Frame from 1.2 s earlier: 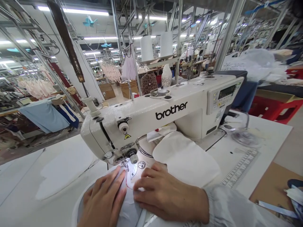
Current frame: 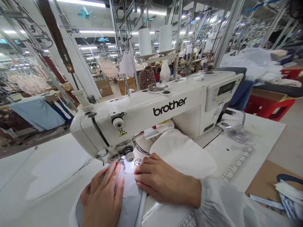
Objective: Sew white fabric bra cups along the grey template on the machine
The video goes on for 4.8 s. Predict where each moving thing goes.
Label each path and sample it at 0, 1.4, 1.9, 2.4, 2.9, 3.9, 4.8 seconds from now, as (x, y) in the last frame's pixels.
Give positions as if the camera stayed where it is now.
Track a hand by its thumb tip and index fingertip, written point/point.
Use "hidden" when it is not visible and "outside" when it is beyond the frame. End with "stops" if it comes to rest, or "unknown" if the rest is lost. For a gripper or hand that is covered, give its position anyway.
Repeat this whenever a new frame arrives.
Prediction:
grey bra cup template: (114, 203) (109, 193) (108, 189) (106, 187) (105, 177) hidden (99, 170)
white fabric bra cup piece: (117, 203) (113, 194) (112, 191) (111, 190) (109, 182) (106, 174) (102, 174)
left hand: (118, 177)/(119, 165) (117, 172)/(118, 167) (116, 172)/(116, 174) (118, 172)/(118, 166) (118, 168)/(114, 179) unknown
right hand: (136, 183)/(139, 185) (132, 185)/(134, 181) (128, 193)/(133, 183) (127, 199)/(133, 186) (124, 195)/(129, 187) (126, 187)/(128, 179) (127, 185)/(130, 180)

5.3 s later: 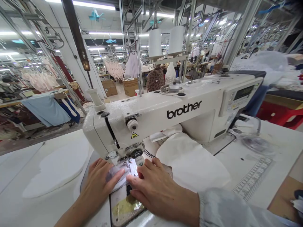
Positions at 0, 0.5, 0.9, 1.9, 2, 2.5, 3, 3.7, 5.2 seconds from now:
grey bra cup template: (99, 173) (95, 177) (93, 179) (88, 191) (88, 190) (89, 200) (88, 199) (92, 205) hidden
white fabric bra cup piece: (102, 177) (99, 183) (99, 186) (103, 196) (103, 195) (104, 202) (103, 203) (97, 215) (106, 202)
left hand: (122, 171)/(119, 174) (119, 176)/(125, 173) (115, 181)/(126, 174) (118, 184)/(128, 169) (118, 184)/(129, 172) (122, 188)/(127, 173) (124, 181)/(125, 168) (122, 183)/(124, 170) unknown
right hand: (132, 190)/(135, 184) (133, 190)/(135, 183) (133, 189)/(137, 185) (134, 188)/(137, 185) (134, 187)/(137, 185) (136, 185)/(138, 185) (136, 186)/(138, 186) outside (127, 226)/outside

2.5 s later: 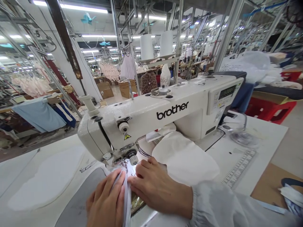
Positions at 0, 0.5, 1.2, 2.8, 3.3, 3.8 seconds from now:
grey bra cup template: (88, 203) (87, 203) (90, 207) hidden (26, 196) (26, 196)
white fabric bra cup piece: (102, 203) (101, 204) (95, 216) (104, 202) (102, 198) (100, 194)
left hand: (120, 189)/(124, 174) (121, 182)/(123, 170) (120, 184)/(121, 171) unknown
right hand: (133, 184)/(135, 185) (132, 185)/(135, 186) outside (125, 223)/outside unknown

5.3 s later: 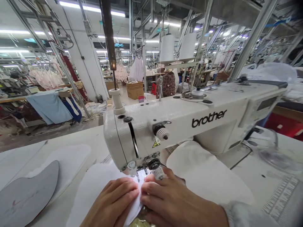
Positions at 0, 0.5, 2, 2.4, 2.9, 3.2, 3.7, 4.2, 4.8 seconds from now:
white fabric bra cup piece: (102, 195) (101, 196) (102, 201) (105, 202) (112, 205) (116, 205) (119, 208) (122, 206) (117, 198)
left hand: (133, 201)/(141, 192) (134, 196)/(139, 182) (135, 203)/(140, 186) (132, 204)/(138, 184) (129, 207)/(136, 185) unknown
right hand: (145, 211)/(147, 207) (146, 200)/(151, 196) (146, 217)/(153, 212) (147, 212)/(154, 206) (148, 222)/(155, 218) (150, 221)/(163, 219) (151, 225)/(160, 219) outside/(165, 223) (149, 211)/(158, 210)

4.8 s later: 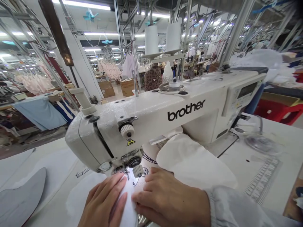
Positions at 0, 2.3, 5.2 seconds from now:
white fabric bra cup piece: (102, 201) outside outside
left hand: (123, 198)/(125, 180) outside outside
right hand: (136, 209)/(145, 206) (136, 224)/(137, 222) unknown

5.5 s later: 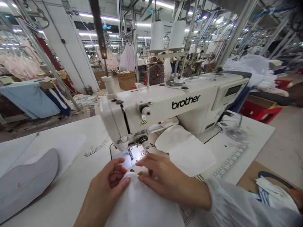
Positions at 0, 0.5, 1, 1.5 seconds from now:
white fabric bra cup piece: (142, 205) (146, 187) (146, 187) (147, 185)
left hand: (130, 174)/(124, 162) (132, 161)/(123, 158) stops
right hand: (139, 180)/(134, 173) (138, 165)/(138, 169) (137, 164)/(139, 169) (136, 162)/(143, 169)

